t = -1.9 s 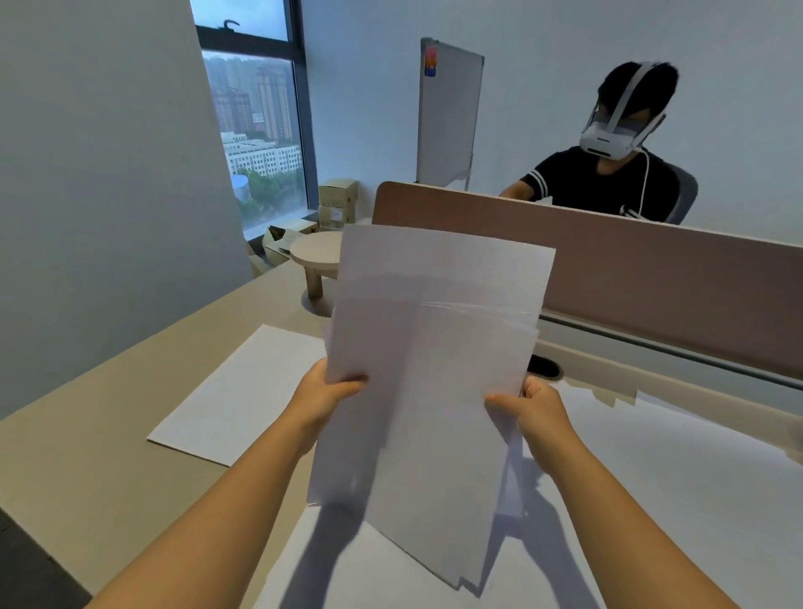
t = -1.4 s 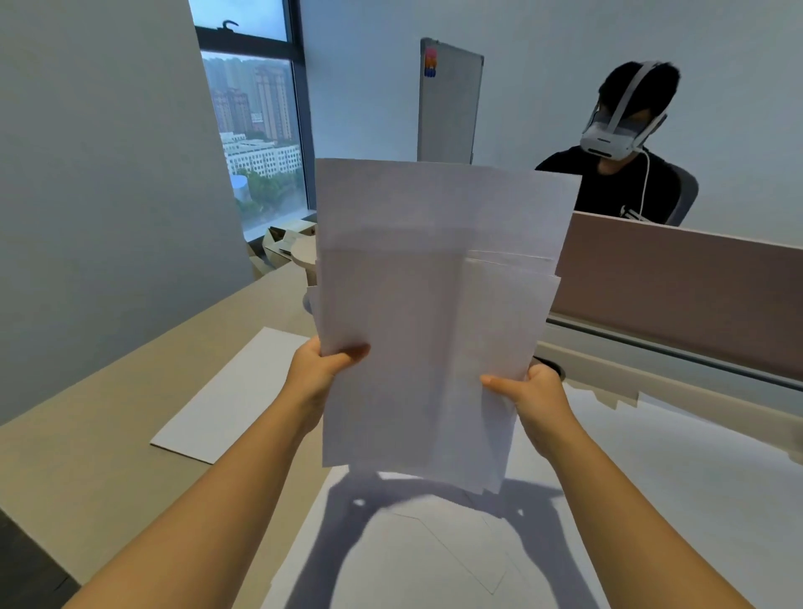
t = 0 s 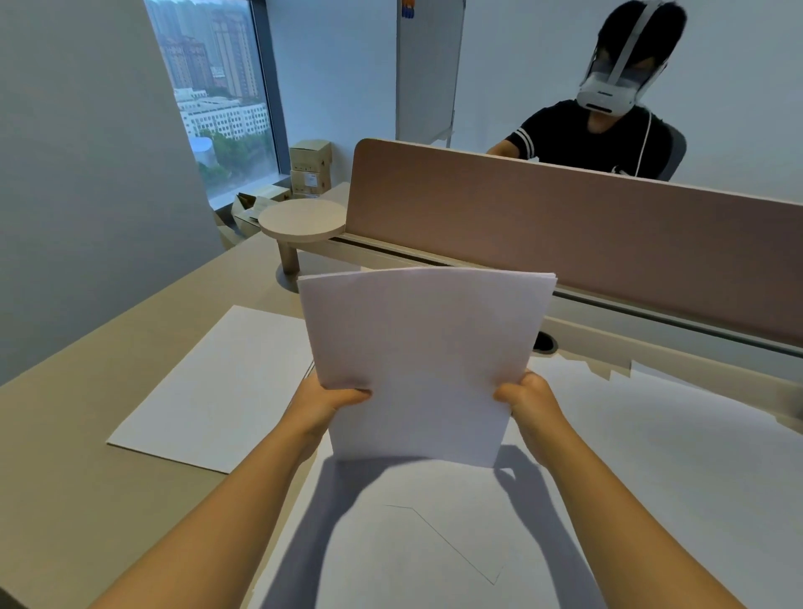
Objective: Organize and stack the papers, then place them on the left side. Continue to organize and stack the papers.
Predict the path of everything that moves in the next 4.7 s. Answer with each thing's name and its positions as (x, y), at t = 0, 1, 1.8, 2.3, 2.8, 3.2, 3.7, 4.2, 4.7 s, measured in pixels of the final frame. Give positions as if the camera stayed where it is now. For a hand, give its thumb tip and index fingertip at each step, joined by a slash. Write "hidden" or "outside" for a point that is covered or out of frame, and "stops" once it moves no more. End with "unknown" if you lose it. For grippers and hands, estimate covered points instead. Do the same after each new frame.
bundle of white paper sheets: (424, 367) (265, 376) (237, 378) stops
bundle of white paper sheets: hidden hidden hidden hidden (494, 485) (488, 479) (496, 496) (495, 484) (507, 471)
left hand: (380, 394)/(363, 357) (191, 361)/(205, 348) (246, 351)/(254, 342) (399, 441)/(380, 413) (447, 466)/(416, 427) (436, 460)/(402, 433) (423, 477)/(413, 471) (418, 440)/(420, 456) (458, 407)/(447, 408)
right hand: (493, 396)/(480, 370) (328, 386)/(328, 380) (350, 386)/(349, 388) (531, 460)/(552, 443) (533, 488)/(550, 460) (534, 489)/(572, 459) (565, 485)/(610, 463) (567, 474)/(584, 461) (563, 461)/(602, 444)

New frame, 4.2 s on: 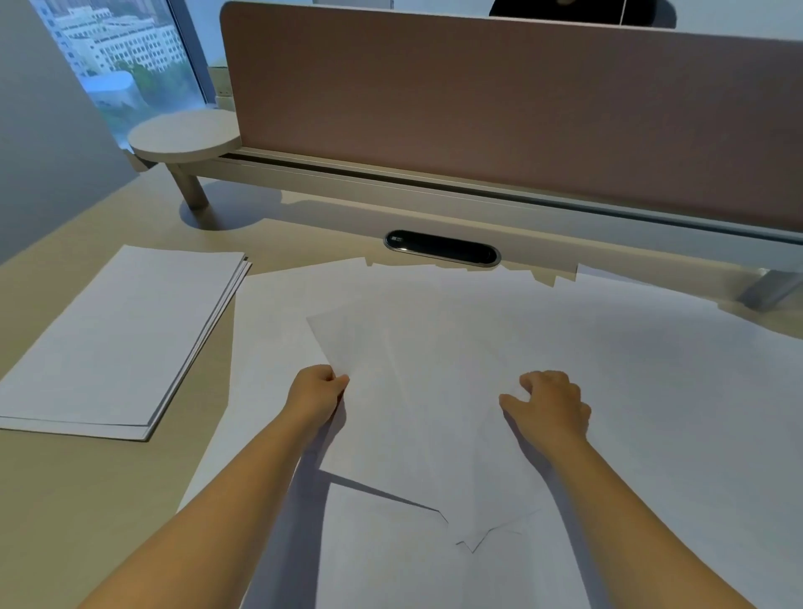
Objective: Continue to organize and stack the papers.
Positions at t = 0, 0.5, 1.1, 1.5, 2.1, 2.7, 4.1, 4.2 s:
bundle of white paper sheets: (427, 408) (442, 393) (409, 420) (386, 430) (348, 428) (366, 406) (489, 456) (490, 457)
left hand: (342, 375)/(342, 391) (384, 334)/(377, 337) (344, 378)/(312, 384) (344, 400)/(292, 357) (281, 390)/(260, 388) (281, 368)/(275, 393) (433, 427)/(390, 414) (441, 425)/(395, 406)
right hand: (502, 388)/(522, 373) (499, 376)/(542, 353) (519, 392)/(565, 374) (454, 397)/(501, 371) (411, 399)/(431, 379) (435, 399)/(444, 380) (543, 451)/(596, 430) (536, 438)/(579, 416)

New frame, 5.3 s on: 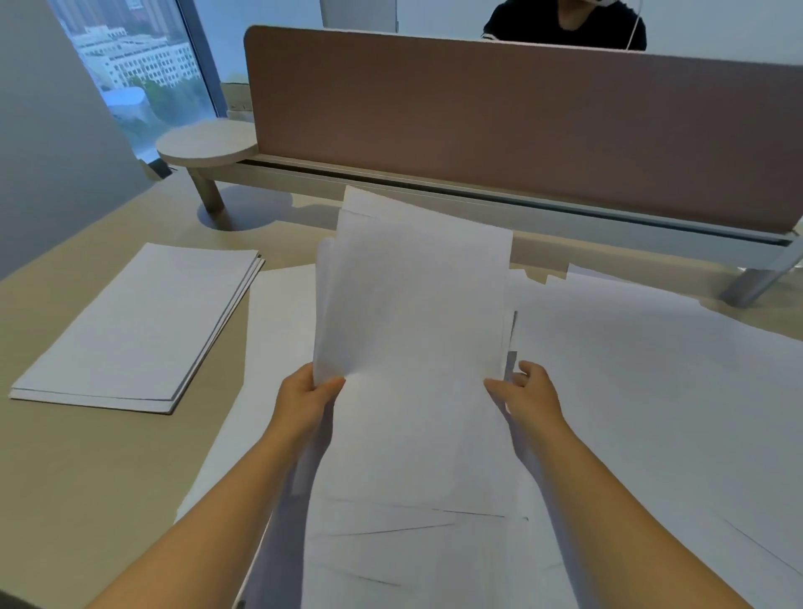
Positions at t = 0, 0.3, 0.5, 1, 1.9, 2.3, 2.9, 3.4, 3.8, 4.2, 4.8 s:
bundle of white paper sheets: (417, 370) (406, 296) (390, 233) (367, 193) (369, 235) (369, 202) (369, 244) (380, 251) (383, 248) (375, 265) (393, 267)
left hand: (336, 371)/(332, 359) (321, 305)/(321, 294) (303, 229)/(302, 218) (285, 190)/(259, 160) (293, 227)/(284, 211) (303, 252)/(306, 235) (287, 187)/(286, 168) (329, 295)/(325, 269) (332, 268)/(317, 239) (303, 203)/(297, 188) (345, 309)/(334, 285)
right hand: (481, 378)/(509, 360) (469, 312)/(472, 299) (467, 237)/(467, 230) (442, 178)/(451, 160) (439, 226)/(445, 220) (425, 232)/(431, 220) (439, 182)/(451, 169) (423, 283)/(433, 262) (434, 263)/(445, 243) (440, 219)/(447, 209) (436, 302)/(447, 286)

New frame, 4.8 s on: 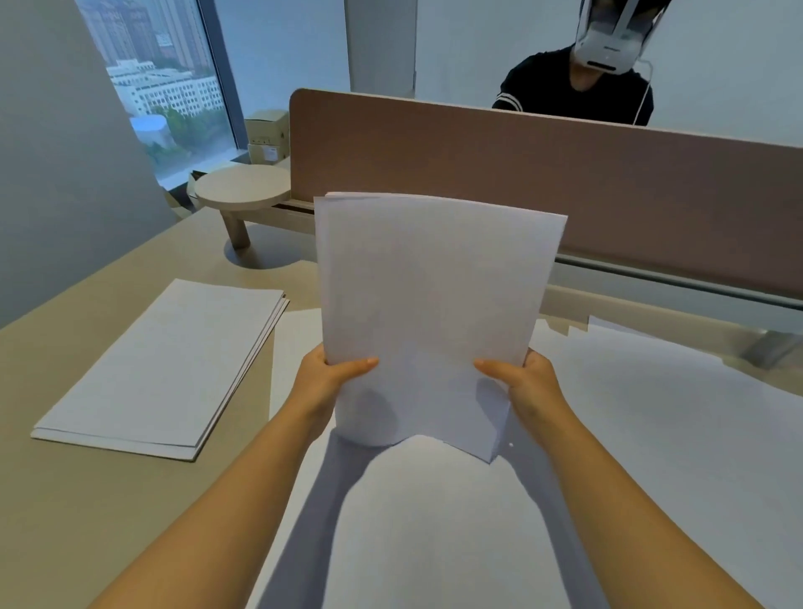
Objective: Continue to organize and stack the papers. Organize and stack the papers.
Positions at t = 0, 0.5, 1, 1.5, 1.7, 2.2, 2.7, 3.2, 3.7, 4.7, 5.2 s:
bundle of white paper sheets: (429, 323) (378, 306) (243, 333) (193, 361) (182, 359) stops
bundle of white paper sheets: hidden hidden hidden hidden hidden hidden (427, 494) (427, 487) (427, 461) (404, 464) (400, 459)
left hand: (384, 366)/(369, 337) (323, 353)/(308, 332) (172, 330)/(174, 337) (121, 366)/(127, 352) (112, 359)/(108, 333) (290, 385)/(294, 379) (366, 458)/(334, 417) (337, 414)/(336, 433) (341, 435)/(325, 430) (359, 412)/(325, 400) (320, 443)/(311, 432)
right hand: (471, 360)/(480, 342) (432, 347)/(432, 330) (278, 337)/(292, 321) (233, 358)/(240, 373) (240, 359)/(244, 370) (403, 387)/(408, 398) (499, 463)/(544, 430) (500, 483)/(519, 469) (537, 425)/(541, 445) (456, 434)/(480, 414) (469, 434)/(467, 421)

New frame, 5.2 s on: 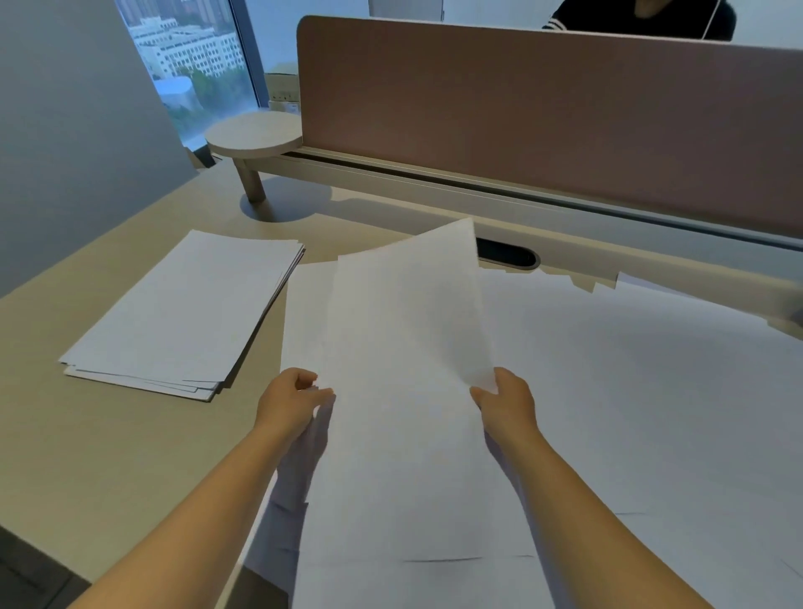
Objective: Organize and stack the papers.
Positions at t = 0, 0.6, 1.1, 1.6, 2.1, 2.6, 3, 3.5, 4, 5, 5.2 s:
bundle of white paper sheets: (408, 408) (464, 439) (439, 443) (428, 436) (456, 427) (457, 430) (437, 437) (432, 439) (424, 434) (451, 270) (462, 171)
left hand: (328, 389)/(320, 380) (405, 399)/(359, 363) (365, 402)/(323, 387) (343, 400)/(341, 408) (371, 403)/(368, 401) (386, 416)/(370, 413) (376, 402)/(330, 374) (365, 395)/(327, 380) (353, 402)/(344, 413) (364, 257)/(363, 238) (356, 208)/(363, 185)
right hand: (478, 386)/(478, 374) (510, 418)/(555, 388) (522, 440)/(545, 412) (508, 408)/(529, 387) (553, 398)/(572, 381) (538, 424)/(550, 451) (532, 420)/(582, 397) (531, 409)/(555, 398) (487, 417)/(494, 409) (517, 275)/(520, 257) (538, 216)/(540, 200)

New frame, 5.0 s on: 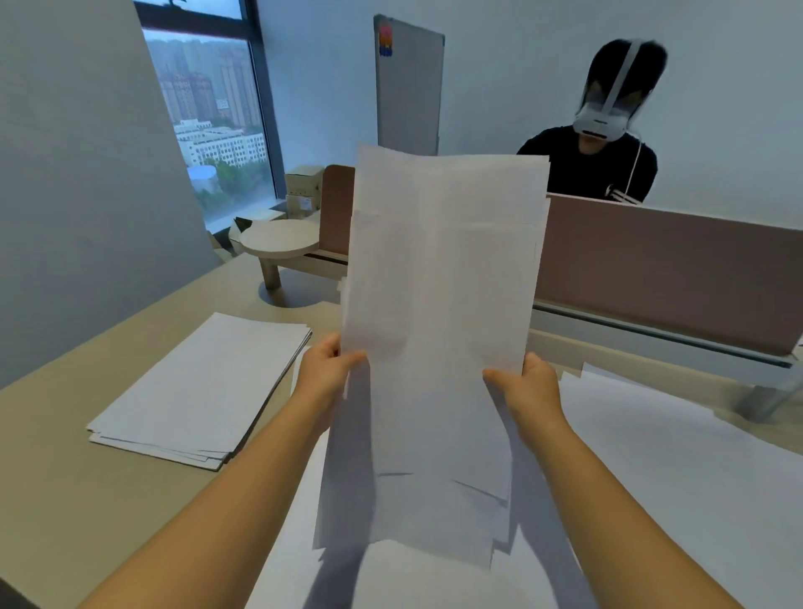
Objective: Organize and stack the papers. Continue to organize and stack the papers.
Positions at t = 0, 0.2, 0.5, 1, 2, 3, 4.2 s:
bundle of white paper sheets: (433, 358) (439, 289) (438, 333) (447, 345) (422, 374) (378, 370) (212, 382)
left hand: (365, 346)/(365, 330) (361, 312)/(367, 294) (380, 332)/(369, 306) (384, 349)/(378, 328) (374, 362)/(357, 329) (318, 372)/(314, 362) (168, 369)/(168, 361)
right hand: (483, 364)/(487, 349) (494, 323)/(496, 310) (496, 343)/(505, 325) (503, 352)/(508, 337) (476, 376)/(477, 356) (440, 385)/(436, 371) (264, 385)/(254, 375)

